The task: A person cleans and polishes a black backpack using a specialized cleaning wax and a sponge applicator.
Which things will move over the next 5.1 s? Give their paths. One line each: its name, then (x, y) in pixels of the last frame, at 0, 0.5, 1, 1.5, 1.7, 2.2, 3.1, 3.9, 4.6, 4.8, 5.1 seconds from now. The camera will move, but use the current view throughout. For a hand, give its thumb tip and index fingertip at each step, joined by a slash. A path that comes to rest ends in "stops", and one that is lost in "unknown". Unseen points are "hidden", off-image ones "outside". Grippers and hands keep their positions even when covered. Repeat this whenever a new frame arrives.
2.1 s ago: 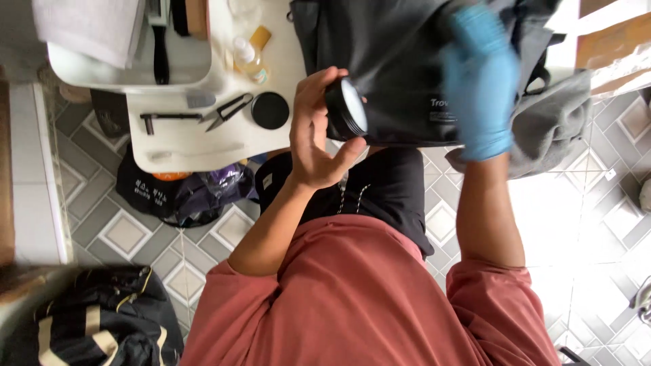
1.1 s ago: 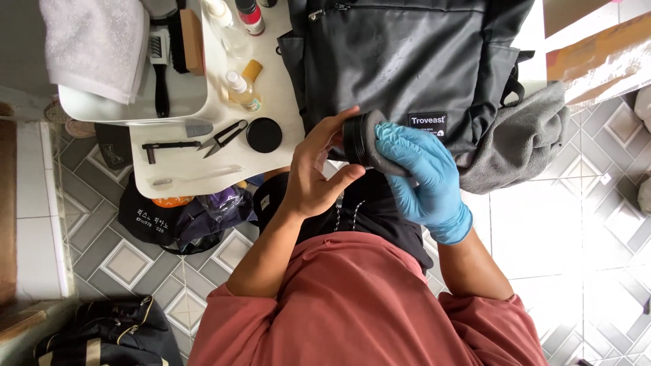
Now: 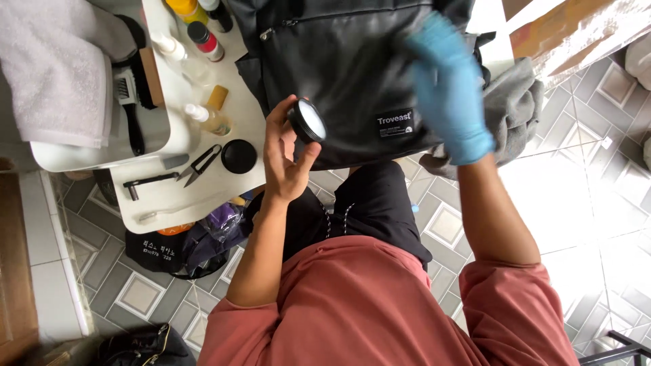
round black tin of white wax: (307, 121) (288, 127) (286, 129) (278, 129) (277, 130) (278, 130) (282, 131) (319, 150) (318, 132) (311, 130) (310, 133)
round dark grey sponge applicator: (417, 43) (424, 19) (398, 4) (383, 5) (378, 38) (415, 37) (373, 130) (352, 163) (420, 62) (389, 136) (434, 66)
left hand: (319, 149)/(296, 103) (290, 149)/(276, 109) (288, 152)/(275, 112) (275, 149)/(268, 110) (274, 149)/(268, 110) (275, 154)/(268, 111) (277, 154)/(272, 109) (334, 176)/(308, 121) (325, 156)/(305, 109) (320, 157)/(301, 108) (317, 158)/(300, 110)
right hand: (420, 70)/(404, 50) (406, 49)/(395, 31) (377, 38)/(371, 16) (378, 40)/(364, 11) (376, 58)/(366, 36) (399, 64)/(392, 43) (372, 141)/(361, 123) (360, 150)/(345, 132) (418, 76)/(412, 59) (382, 146)/(375, 135) (414, 86)/(411, 71)

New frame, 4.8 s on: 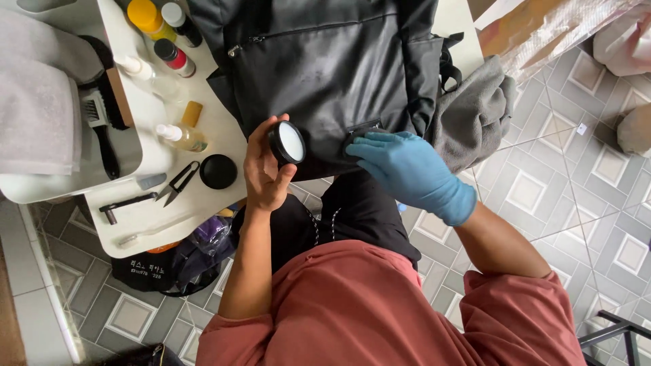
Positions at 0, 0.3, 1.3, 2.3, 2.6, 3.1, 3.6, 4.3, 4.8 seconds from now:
round black tin of white wax: (287, 142) (285, 146) (284, 146) (269, 146) (257, 145) (246, 160) (202, 224) (189, 211) (188, 204)
round dark grey sponge applicator: (364, 143) (403, 72) (383, 103) (375, 59) (319, 143) (303, 151) (345, 90) (353, 96) (356, 70)
left hand: (297, 168)/(275, 121) (294, 170)/(274, 123) (292, 170)/(272, 124) (269, 167)/(259, 125) (255, 167)/(246, 123) (253, 184)/(222, 143) (227, 226)/(181, 210) (214, 215)/(172, 203) (213, 209)/(174, 196)
right hand: (358, 154)/(350, 143) (385, 92)/(382, 77) (373, 114)/(369, 103) (364, 83)/(362, 48) (334, 139)/(314, 120) (317, 157)/(297, 133) (349, 103)/(331, 74) (353, 106)/(340, 79) (352, 96)/(344, 55)

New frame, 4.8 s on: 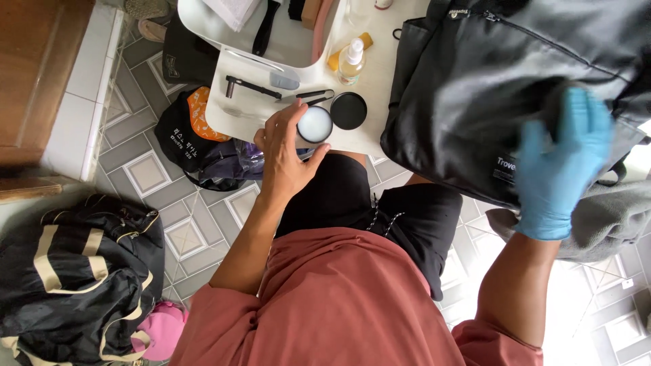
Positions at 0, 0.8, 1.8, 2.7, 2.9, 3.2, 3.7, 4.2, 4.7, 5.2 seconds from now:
round black tin of white wax: (314, 125) (338, 116) stops
round dark grey sponge applicator: (565, 110) (549, 115) stops
black thread snips: (310, 98) (310, 98) (304, 101) (367, 135) (399, 138) (400, 154) (409, 164) (417, 174) (417, 182) (410, 184)
small grey plastic scraper: (284, 80) hidden hidden (289, 90) (291, 94) (294, 100) (399, 151) (402, 176) (391, 165) (409, 186)
left hand: (327, 144)/(307, 110) (287, 101)/(288, 91) (280, 98)/(284, 90) (292, 98)/(286, 91) (288, 92)/(288, 91) (282, 98)/(288, 96) (385, 146)/(388, 143) (409, 197)/(417, 157) (395, 191)/(399, 147) (414, 209)/(419, 168)
right hand: (541, 132)/(577, 91) (325, 152)/(316, 120) (323, 121)/(312, 113) (365, 149)/(368, 119) (400, 156)/(400, 127) (395, 164)/(403, 134) (409, 162)/(405, 156) (425, 184)/(417, 180) (434, 205)/(438, 173) (424, 199)/(432, 173)

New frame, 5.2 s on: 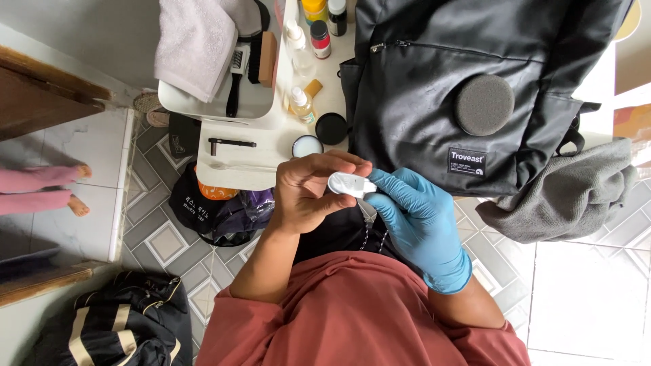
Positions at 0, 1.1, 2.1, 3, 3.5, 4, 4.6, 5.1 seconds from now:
round dark grey sponge applicator: (483, 105) (483, 105) (483, 105) (528, 71) (474, 130) (451, 161) (538, 85) (498, 118)
black thread snips: (368, 188) (356, 175) (263, 137) stops
small grey plastic scraper: (348, 184) (326, 164) (235, 131) (246, 132) stops
left hand: (356, 203)/(353, 168) (335, 170)/(337, 155) (247, 135)/(229, 127) (443, 86)/(465, 72) (480, 48)/(495, 32) (476, 41)/(493, 29) stops
right hand: (368, 194)/(367, 170) (349, 185)/(345, 178) (526, 143)/(527, 116) (511, 97)/(525, 65) (476, 149)/(461, 126) (474, 158)/(455, 136) (523, 106)/(510, 83) (497, 136)/(484, 114)

